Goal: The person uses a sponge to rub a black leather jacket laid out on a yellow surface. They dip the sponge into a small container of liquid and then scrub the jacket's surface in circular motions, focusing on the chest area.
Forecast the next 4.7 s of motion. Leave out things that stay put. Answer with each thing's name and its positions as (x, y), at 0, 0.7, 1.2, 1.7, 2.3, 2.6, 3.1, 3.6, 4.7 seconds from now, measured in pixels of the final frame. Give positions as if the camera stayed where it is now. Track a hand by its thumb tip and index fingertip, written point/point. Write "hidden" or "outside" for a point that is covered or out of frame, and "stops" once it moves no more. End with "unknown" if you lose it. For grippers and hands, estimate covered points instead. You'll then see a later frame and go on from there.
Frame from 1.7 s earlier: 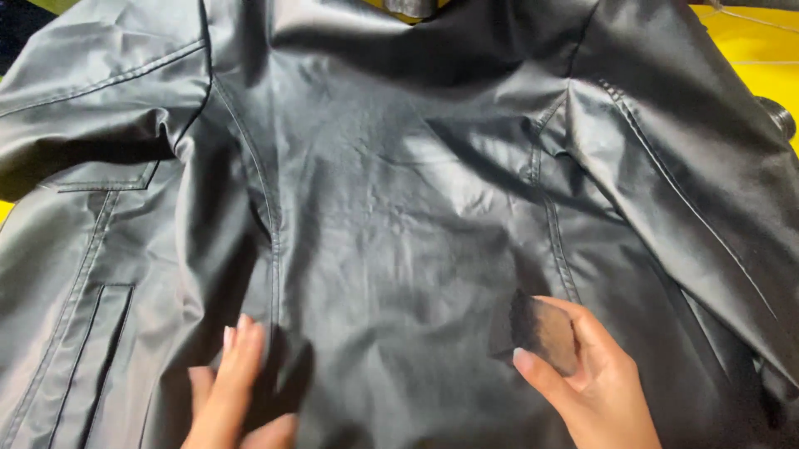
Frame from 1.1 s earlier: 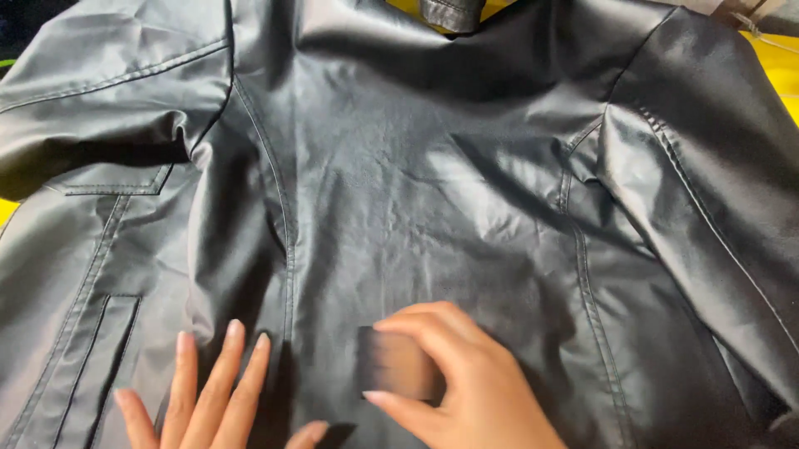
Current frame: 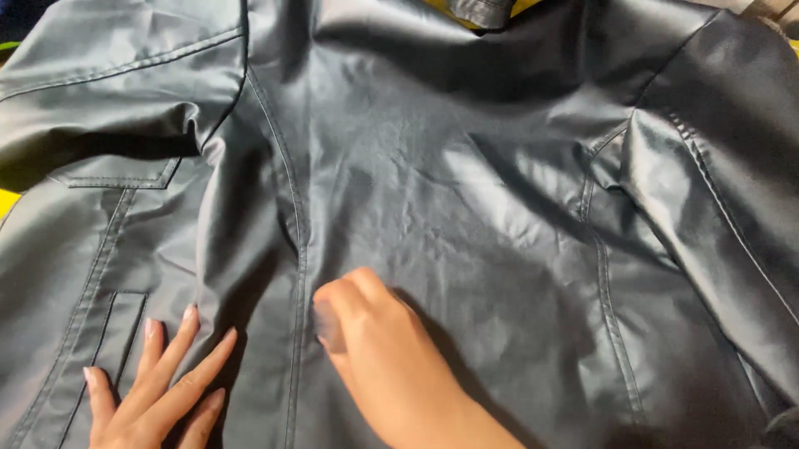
small brown and black sponge: (326, 324) (319, 352) (315, 372) (360, 360) (367, 290) (354, 280) (330, 263) (321, 305) (312, 277)
left hand: (215, 394)/(232, 337) (248, 407)/(242, 331) outside/(238, 326) (272, 446)/(237, 327) (274, 296)/(286, 247) (239, 290)/(254, 239) (231, 289)/(256, 240) (230, 290)/(263, 245) (229, 291)/(257, 240)
right hand: (336, 349)/(328, 344) (337, 383)/(305, 334) (338, 406)/(317, 360) (371, 382)/(367, 380) (358, 313)/(346, 291) (369, 252)/(317, 221) (352, 278)/(322, 249) (324, 322)/(311, 314) (326, 274)/(313, 268)

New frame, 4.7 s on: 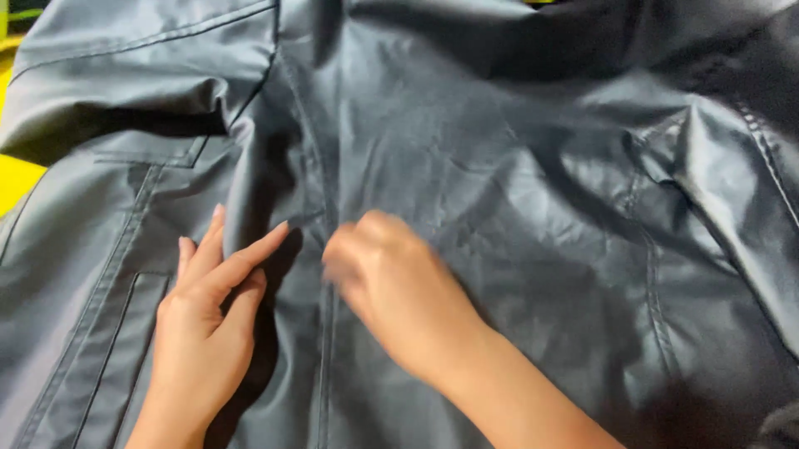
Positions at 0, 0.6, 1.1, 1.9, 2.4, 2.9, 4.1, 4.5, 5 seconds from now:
small brown and black sponge: (337, 269) (342, 266) (351, 256) (350, 234) (342, 316) (369, 325) (365, 261) (527, 273) (765, 344)
left hand: (248, 280)/(280, 227) (251, 279)/(269, 218) (254, 281)/(273, 220) (253, 280)/(273, 221) (252, 279)/(270, 218) (252, 277)/(268, 217) (253, 277)/(271, 216) (254, 277)/(269, 215) (278, 298)/(288, 224)
right hand: (351, 266)/(338, 260) (346, 253)/(349, 255) (350, 279)/(347, 275) (354, 262)/(341, 258) (347, 330)/(337, 319) (391, 308)/(375, 306) (374, 285)/(355, 279) (474, 304)/(464, 274) (738, 358)/(779, 307)

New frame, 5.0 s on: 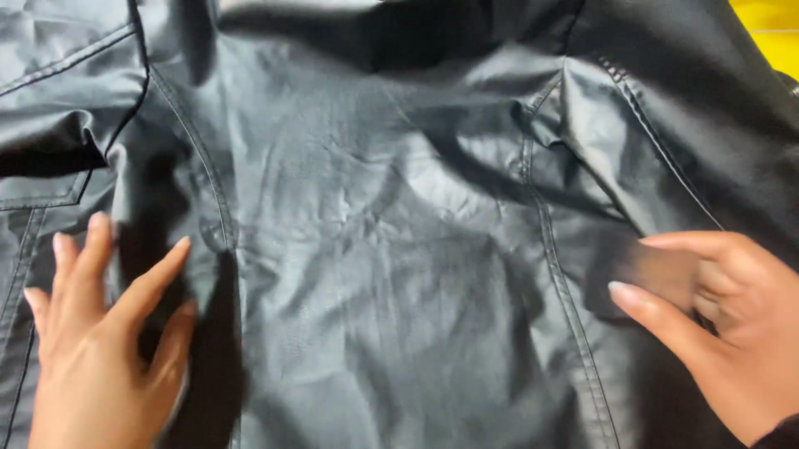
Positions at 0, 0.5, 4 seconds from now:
small brown and black sponge: (643, 279) (477, 237) (505, 87)
left hand: (188, 320)/(182, 246) (300, 264)/(267, 201) (169, 80)/(130, 38)
right hand: (623, 297)/(650, 242) (469, 245)/(485, 231) (487, 71)/(521, 72)

